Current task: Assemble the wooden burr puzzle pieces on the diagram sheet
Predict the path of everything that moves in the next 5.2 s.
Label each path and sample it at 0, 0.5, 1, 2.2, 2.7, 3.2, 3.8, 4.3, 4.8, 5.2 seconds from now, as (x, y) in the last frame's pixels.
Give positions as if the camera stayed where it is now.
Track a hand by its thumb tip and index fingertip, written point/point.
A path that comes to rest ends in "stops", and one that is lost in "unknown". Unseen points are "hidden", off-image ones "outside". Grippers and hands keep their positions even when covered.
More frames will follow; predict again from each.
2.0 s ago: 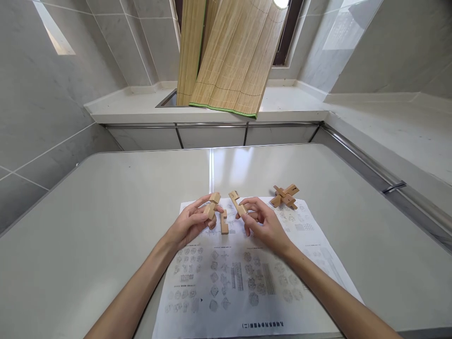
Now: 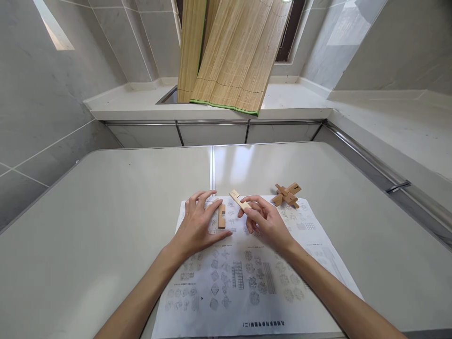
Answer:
light notched wooden block marked 2: hidden hidden hidden hidden (214, 202) (226, 227) (234, 211) (233, 215) stops
light notched wooden block marked 1: (222, 217) (223, 218) (228, 220) (226, 216) (206, 197) (215, 204) (215, 202) (225, 212) stops
light notched wooden block marked 3: (239, 201) (240, 200) (229, 217) (227, 209) (206, 193) (216, 201) (215, 198) (226, 206) stops
left hand: (230, 231)/(226, 202) (234, 236)/(226, 206) (237, 236)/(226, 208) (232, 229)/(223, 202) (212, 201)/(203, 190) (219, 210)/(214, 195) (223, 212)/(212, 193) (232, 227)/(222, 199) stops
right hand: (244, 206)/(240, 204) (245, 207)/(240, 203) (238, 218)/(233, 215) (239, 210)/(235, 208) (236, 217)/(234, 213) (232, 230)/(232, 223) (242, 205)/(240, 210) (238, 214)/(237, 219) (240, 214)/(238, 221) (241, 214)/(238, 223)

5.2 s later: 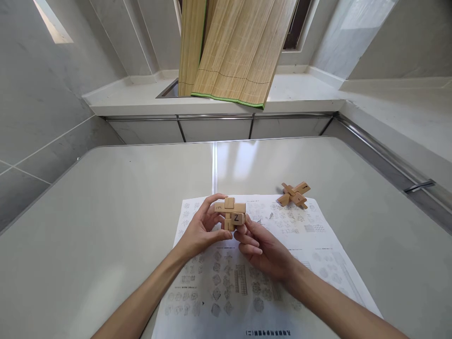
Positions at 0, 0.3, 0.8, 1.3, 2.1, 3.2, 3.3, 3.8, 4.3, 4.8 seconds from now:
light notched wooden block marked 2: (238, 219) (239, 219) (240, 217) (243, 214) (238, 222) (233, 210) (234, 210) (255, 196) (268, 195) (270, 194)
light notched wooden block marked 1: (229, 215) (230, 215) (231, 215) (231, 213) (234, 221) (230, 213) (230, 213) (255, 195) (267, 194) (269, 192)
light notched wooden block marked 3: (230, 207) (231, 207) (232, 207) (231, 205) (234, 216) (231, 211) (232, 211) (256, 195) (268, 194) (271, 193)
left hand: (233, 235)/(226, 198) (234, 236)/(228, 199) (235, 234)/(230, 198) (237, 229)/(227, 196) (242, 238)/(234, 208) (229, 221)/(229, 198) (229, 218)/(228, 196) (224, 211)/(224, 196) stops
right hand: (245, 216)/(241, 226) (246, 216)/(242, 225) (245, 220)/(246, 225) (246, 212)/(241, 218) (241, 219)/(233, 229) (238, 213)/(237, 227) (238, 213)/(235, 225) (252, 199)/(254, 206) (263, 195)/(265, 202) (267, 194)/(269, 198)

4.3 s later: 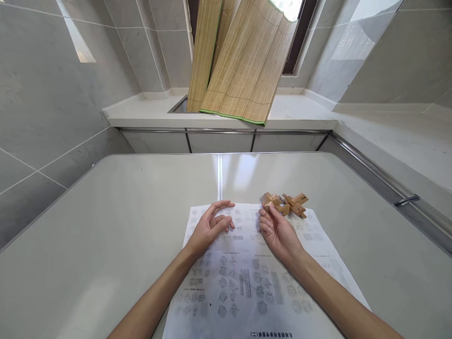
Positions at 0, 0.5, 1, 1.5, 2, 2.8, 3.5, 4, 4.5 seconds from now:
left hand: (231, 216)/(232, 204) (230, 215)/(231, 205) (231, 215)/(232, 205) (233, 218)/(235, 211) (236, 220)/(237, 214) stops
right hand: (267, 203)/(269, 209) (271, 202)/(272, 206) (263, 207)/(265, 210) (244, 222)/(246, 225) (244, 222)/(246, 225) (244, 220)/(248, 226) (245, 220)/(248, 226) (246, 219)/(249, 226) (271, 202)/(276, 222)

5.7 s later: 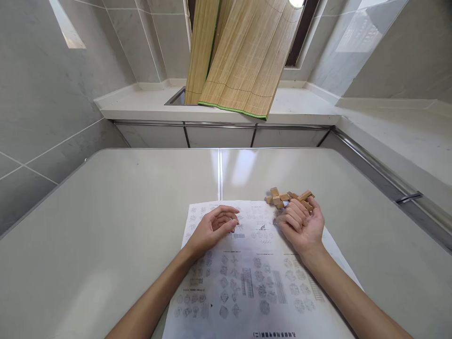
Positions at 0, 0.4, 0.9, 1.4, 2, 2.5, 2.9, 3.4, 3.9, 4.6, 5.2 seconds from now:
flat brown slotted wooden piece marked 1: (301, 199) (304, 200) (298, 197) (255, 227) (239, 220) (239, 218) (237, 216) (237, 218) (236, 218) (243, 227) (245, 224)
flat brown slotted wooden piece marked 2: (300, 201) (301, 201) (296, 199) (254, 241) (237, 231) (239, 228) (238, 225) (236, 227) (237, 228) (243, 235) (244, 233)
flat brown notched wooden piece marked 3: (299, 199) (300, 200) (295, 197) (258, 234) (241, 225) (240, 223) (239, 221) (239, 223) (239, 224) (239, 231) (239, 229)
left hand: (238, 221)/(239, 215) (238, 221)/(239, 215) (238, 221)/(240, 215) (247, 255)/(249, 214) (246, 252)/(244, 210) (250, 244)/(244, 211) (245, 232)/(244, 211) (237, 222)/(243, 210) (247, 235)/(244, 212) (255, 259)/(246, 214) (257, 261)/(246, 209)
right hand: (309, 197)/(308, 217) (306, 200)/(307, 217) (281, 208)/(294, 230) (244, 246)/(255, 258) (242, 240)/(252, 255) (241, 237)/(251, 254) (241, 235)/(249, 255) (237, 238)/(251, 262) (238, 238)/(248, 257) (248, 218)/(253, 234) (250, 220)/(252, 230)

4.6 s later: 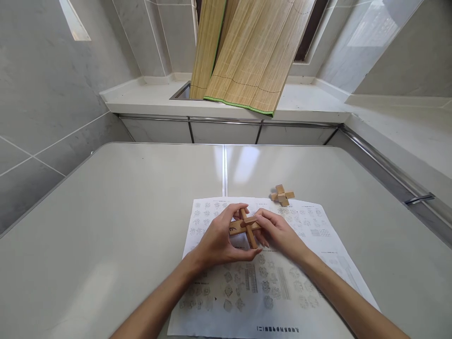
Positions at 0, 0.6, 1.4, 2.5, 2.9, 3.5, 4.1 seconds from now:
flat brown slotted wooden piece marked 1: (249, 221) (251, 219) (259, 206) (262, 212) (258, 212) (254, 223) (256, 237)
flat brown slotted wooden piece marked 2: (249, 230) (250, 228) (258, 214) (255, 218) (252, 219) (251, 226) (252, 232)
flat brown notched wooden piece marked 3: (245, 225) (245, 224) (252, 208) (251, 215) (247, 216) (245, 221) (243, 230)
left hand: (260, 254)/(251, 209) (262, 256)/(251, 204) (249, 220)/(246, 228) (242, 219)/(244, 227) (243, 222)/(246, 227) (239, 221)/(248, 227) (241, 224)/(253, 227)
right hand: (253, 213)/(258, 229) (256, 215)/(257, 226) (260, 214)/(277, 235) (265, 215)/(265, 235) (263, 215)/(259, 233) (263, 219)/(263, 240) (261, 226)/(265, 247)

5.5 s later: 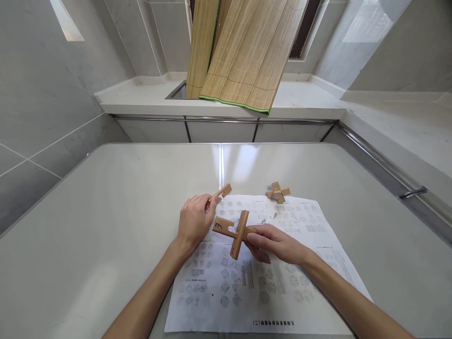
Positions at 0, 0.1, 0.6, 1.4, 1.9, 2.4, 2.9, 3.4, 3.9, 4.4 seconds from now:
flat brown slotted wooden piece marked 1: (219, 194) (215, 195) (209, 199) (206, 202) (203, 201) (199, 201) stops
flat brown slotted wooden piece marked 2: (239, 234) (239, 235) (239, 232) (239, 233) (240, 225) (240, 224) (242, 227) (258, 224) (262, 217) (255, 215)
flat brown notched wooden piece marked 3: (234, 231) (233, 231) (234, 230) (234, 230) (235, 223) (236, 222) (238, 225) (238, 220) (235, 213) (228, 209)
left hand: (216, 198)/(215, 208) (212, 198)/(210, 210) (210, 204)/(200, 217) (210, 205)/(206, 208) (218, 201)/(220, 205) (229, 210)/(225, 216) (232, 214)/(229, 219) (232, 213)/(228, 217) (227, 205)/(225, 213) (226, 207)/(223, 210)
right hand: (245, 235)/(253, 254) (244, 236)/(252, 253) (244, 234)/(253, 251) (244, 234)/(253, 251) (245, 229)/(253, 247) (251, 227)/(237, 211) (255, 233)/(240, 214) (257, 218)/(250, 214) (260, 212)/(257, 207) (254, 213)/(254, 199)

